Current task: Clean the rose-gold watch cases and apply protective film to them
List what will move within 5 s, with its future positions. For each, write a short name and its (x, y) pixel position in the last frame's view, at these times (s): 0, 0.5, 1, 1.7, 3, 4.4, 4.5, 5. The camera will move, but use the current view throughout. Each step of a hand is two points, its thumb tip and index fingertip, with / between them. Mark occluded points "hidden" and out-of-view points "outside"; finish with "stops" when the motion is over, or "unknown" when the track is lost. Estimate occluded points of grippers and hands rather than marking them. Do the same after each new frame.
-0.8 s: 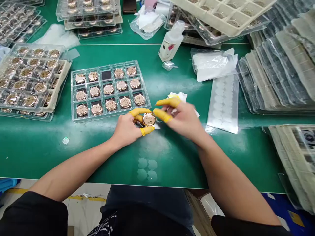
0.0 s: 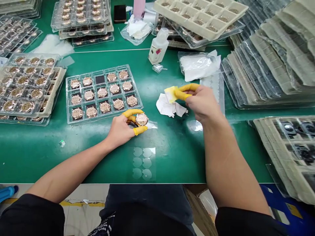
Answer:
white wiping cloth: (166, 106) (164, 105) (146, 122) (171, 104) (165, 113) (165, 104) (165, 104) (145, 119)
right hand: (173, 95)/(176, 92) (162, 108)/(159, 107) (145, 116)/(143, 115) (173, 94)/(174, 94) (160, 109)/(164, 105) unknown

